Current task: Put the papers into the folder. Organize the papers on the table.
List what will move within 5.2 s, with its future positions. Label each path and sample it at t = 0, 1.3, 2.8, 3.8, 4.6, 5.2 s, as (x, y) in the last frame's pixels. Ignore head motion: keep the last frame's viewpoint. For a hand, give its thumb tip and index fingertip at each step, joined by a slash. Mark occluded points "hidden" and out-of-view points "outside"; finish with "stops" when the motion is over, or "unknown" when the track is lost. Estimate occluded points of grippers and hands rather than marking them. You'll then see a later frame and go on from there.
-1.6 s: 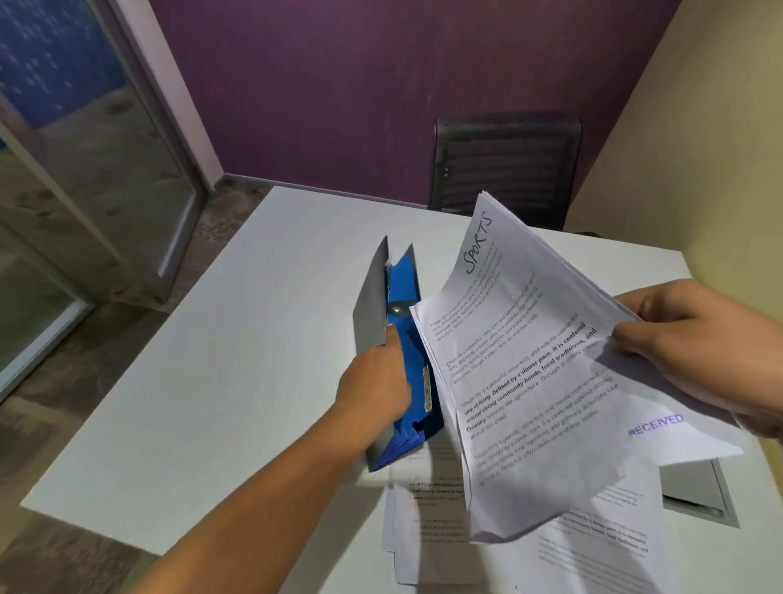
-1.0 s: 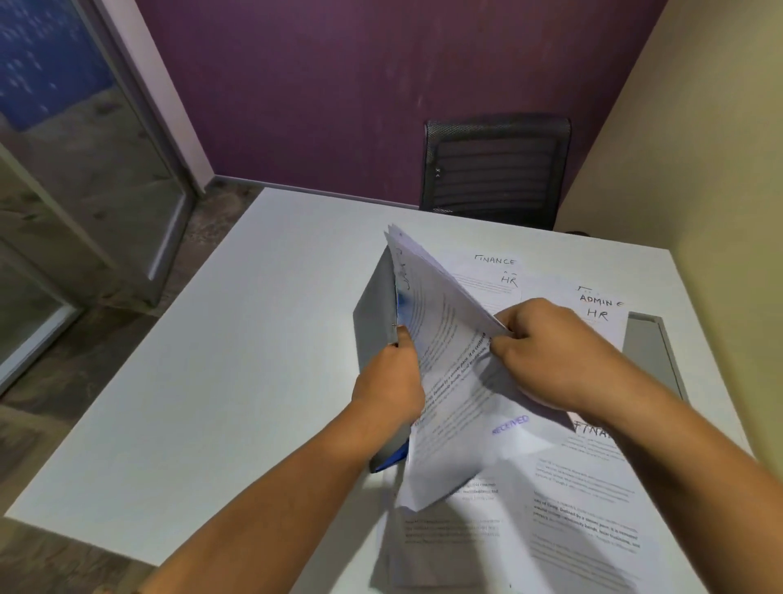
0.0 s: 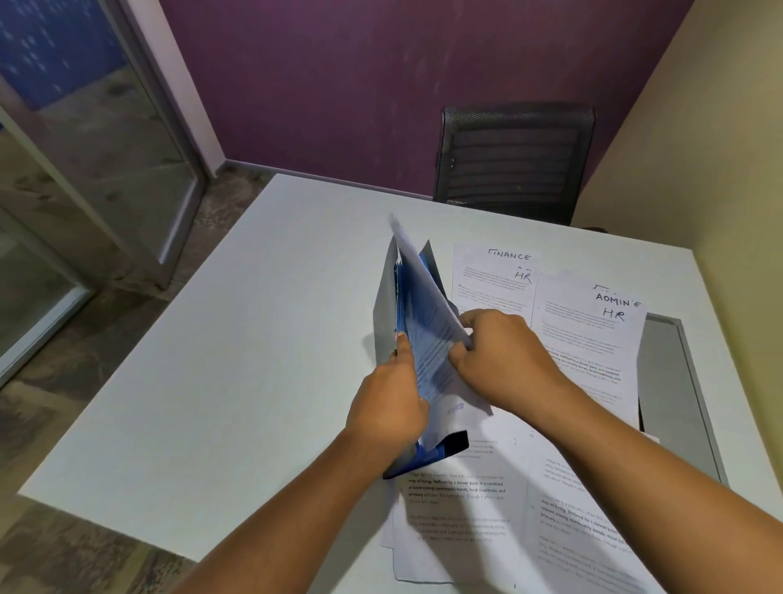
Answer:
black expanding folder: (401, 355) (411, 349) (332, 345) stops
SPORTS paper stack: (431, 337) (420, 355) hidden hidden hidden hidden
FINANCE sheet: (455, 508) (455, 508) (455, 508) (590, 476) (580, 472) (564, 453)
FINANCE sheet: (587, 533) (587, 533) (587, 533) (587, 533) (596, 520) (622, 531)
left hand: (418, 391)/(399, 323) (413, 377)/(401, 317) (377, 429)/(360, 382) (445, 488)/(407, 452) (402, 441)/(406, 457) (395, 429)/(401, 427)
right hand: (457, 340)/(455, 344) (448, 364)/(450, 348) (539, 569)/(540, 509) (596, 576)/(597, 511) (631, 551)/(668, 551) (672, 560)/(674, 559)

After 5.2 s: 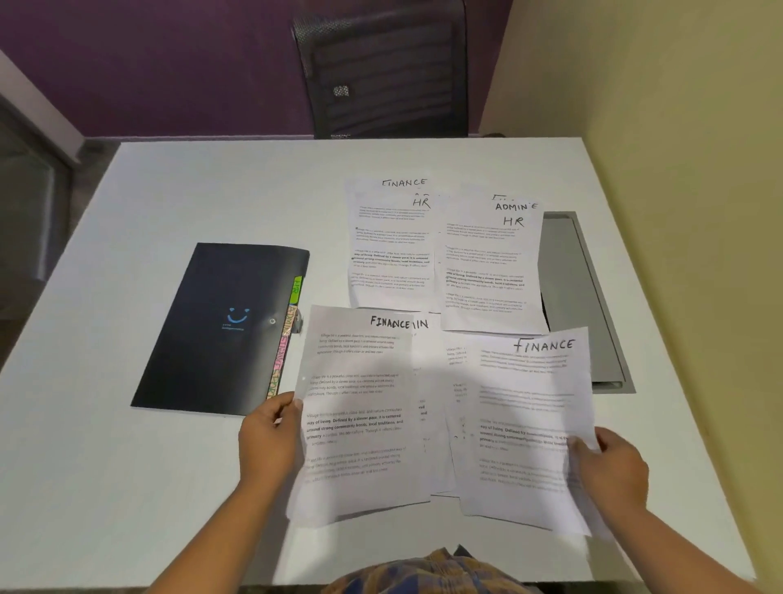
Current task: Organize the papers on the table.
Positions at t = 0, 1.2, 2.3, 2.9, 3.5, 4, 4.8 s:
FINANCE sheet: (357, 414) (400, 282) hidden hidden hidden hidden hidden
FINANCE sheet: (529, 429) (422, 409) (445, 374) (429, 361) (467, 272) (464, 275) (470, 272)
FINANCE sheet: (395, 184) (395, 184) (395, 184) (395, 184) (395, 184) (395, 184) (399, 230)
left hand: (296, 399)/(304, 395) (359, 397)/(368, 385) (389, 377)/(390, 378) (374, 347)/(379, 338) (357, 253)/(355, 271) (379, 252)/(347, 257) (386, 237)/(379, 245)
right hand: (575, 438)/(577, 437) (473, 419)/(462, 401) (487, 381)/(521, 400) (487, 354)/(477, 348) (510, 288)/(500, 292) (505, 289)/(513, 298) (508, 290)/(501, 294)

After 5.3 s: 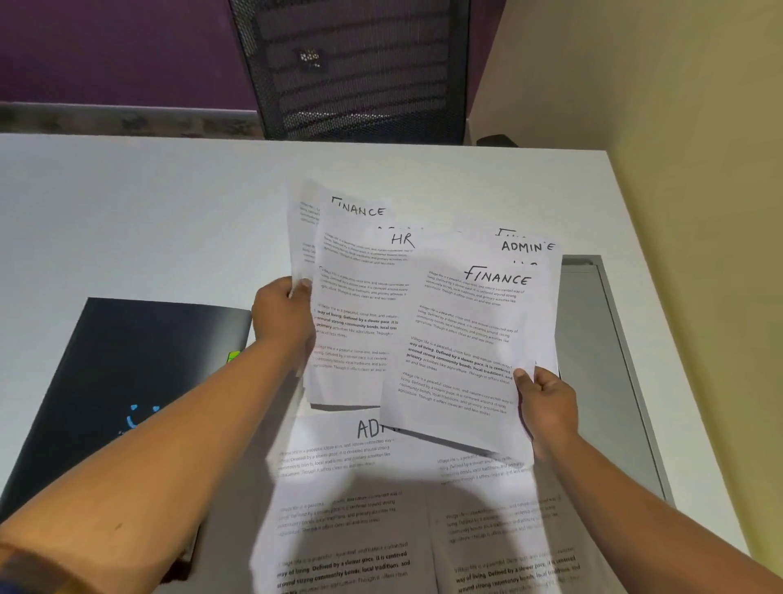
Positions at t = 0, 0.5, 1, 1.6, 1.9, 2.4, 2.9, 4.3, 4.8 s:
FINANCE sheet: hidden hidden (474, 254) (473, 339) (470, 343) hidden hidden hidden hidden
FINANCE sheet: (467, 353) (470, 361) (574, 401) (555, 395) (510, 412) hidden hidden hidden hidden
FINANCE sheet: (324, 245) (183, 127) (422, 440) (428, 531) (441, 541) (436, 566) (426, 535) (387, 340) (382, 348)
left hand: (303, 278)/(313, 303) (19, 211)/(56, 194) (347, 497)/(327, 479) outside/(281, 517) outside outside outside/(345, 562) (319, 384)/(328, 371) (319, 391)/(326, 376)
right hand: (516, 371)/(506, 378) (533, 374)/(549, 392) (487, 502)/(483, 455) (593, 552)/(524, 531) outside/(523, 588) outside outside (507, 335)/(546, 333) (521, 316)/(531, 328)

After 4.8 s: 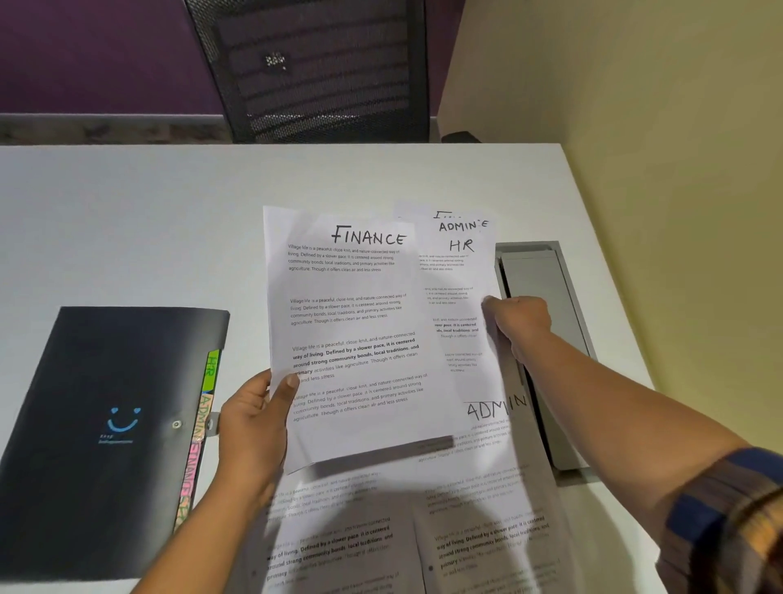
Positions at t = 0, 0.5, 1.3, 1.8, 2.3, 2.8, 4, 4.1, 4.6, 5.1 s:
FINANCE sheet: hidden hidden hidden hidden hidden hidden (592, 294) (593, 322) hidden hidden
FINANCE sheet: hidden hidden hidden hidden hidden hidden (592, 359) (595, 384) hidden hidden
FINANCE sheet: (355, 337) (348, 339) (351, 388) (355, 328) (404, 341) (421, 365) (531, 414) (538, 434) hidden hidden
FINANCE sheet: (471, 227) (486, 258) (666, 224) (451, 487) (456, 526) (468, 543) (464, 479) (457, 483) (428, 523) (424, 533)
left hand: (295, 379)/(301, 364) (284, 383)/(294, 367) (273, 448)/(288, 435) (355, 550)/(352, 510) (324, 549)/(327, 520) (319, 547)/outside (355, 554)/(364, 552) (356, 545)/(353, 539) (366, 562)/(357, 556) (345, 580)/(347, 579)
right hand: (485, 300)/(495, 310) (476, 293)/(494, 310) (765, 272)/(744, 293) (520, 494)/(503, 470) (522, 534)/(506, 488) (531, 542)/(512, 503) (523, 543)/(545, 541) (522, 538)/(541, 531) (502, 552)/(511, 547) (492, 576)/(497, 548)

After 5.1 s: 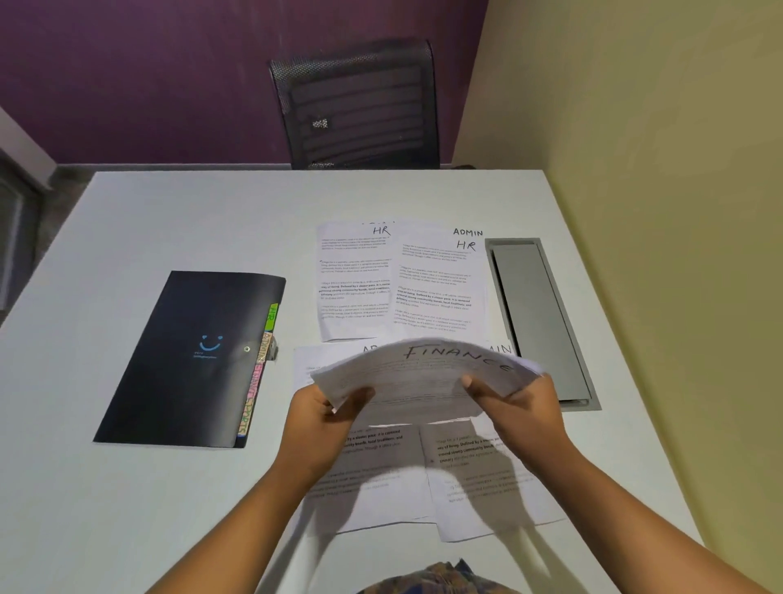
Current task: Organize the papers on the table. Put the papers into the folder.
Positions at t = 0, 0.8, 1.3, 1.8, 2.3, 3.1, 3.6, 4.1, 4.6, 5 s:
black expanding folder: (199, 356) (199, 356) (199, 356) (199, 356) (199, 356) (181, 341) (194, 343) (196, 363) (184, 378) (178, 387)
FINANCE sheet: (422, 382) (411, 374) (374, 377) (379, 400) (363, 412) (348, 390) (345, 346) (303, 322) (254, 344) (235, 371)
left hand: (370, 388)/(372, 373) (334, 419)/(343, 440) (294, 418)/(299, 429) (251, 429)/(209, 394) (248, 426)/(220, 384) (209, 398)/(189, 364) (193, 386)/(171, 345) (196, 429)/(200, 390) (182, 443)/(186, 392) (178, 449)/(182, 395)
right hand: (461, 379)/(463, 359) (460, 375)/(454, 371) (425, 395)/(418, 394) (414, 431)/(410, 424) (393, 446)/(389, 439) (381, 420)/(375, 413) (377, 374)/(369, 367) (343, 338)/(329, 343) (290, 352)/(285, 390) (240, 379)/(251, 371)

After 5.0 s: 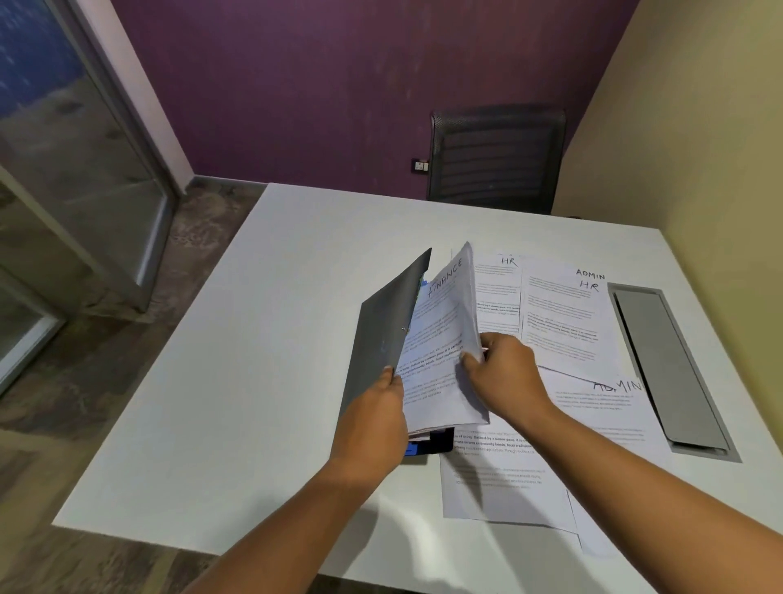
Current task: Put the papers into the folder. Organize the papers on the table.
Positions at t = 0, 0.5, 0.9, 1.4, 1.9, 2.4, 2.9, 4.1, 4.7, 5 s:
black expanding folder: (382, 355) (399, 349) (401, 353) (390, 361) (374, 365) (381, 364) stops
FINANCE sheet: (438, 349) (429, 346) (437, 333) (435, 361) hidden hidden hidden hidden hidden hidden
ADMIN sheet: (502, 459) (502, 459) (502, 459) (502, 459) (502, 459) (502, 459) (502, 459) (531, 446) (531, 437) (530, 427)
ADMIN sheet: (612, 447) (612, 447) (612, 447) (612, 447) (612, 447) (612, 447) (612, 447) (674, 461) (688, 451) (683, 428)
left hand: (402, 400)/(402, 358) (410, 404)/(408, 360) (413, 392)/(416, 354) (430, 411)/(431, 361) (423, 431)/(416, 403) (452, 440)/(436, 405) (481, 451)/(451, 441) (470, 444)/(474, 452) (467, 436)/(476, 453) (467, 421)/(475, 426)
right hand: (464, 351)/(464, 348) (432, 375)/(442, 360) (427, 384)/(426, 373) (510, 423)/(509, 420) (574, 487)/(574, 491) (615, 486)/(606, 470) (670, 485)/(687, 471) (720, 493)/(713, 494) (741, 499)/(738, 496) (734, 473)/(729, 473)

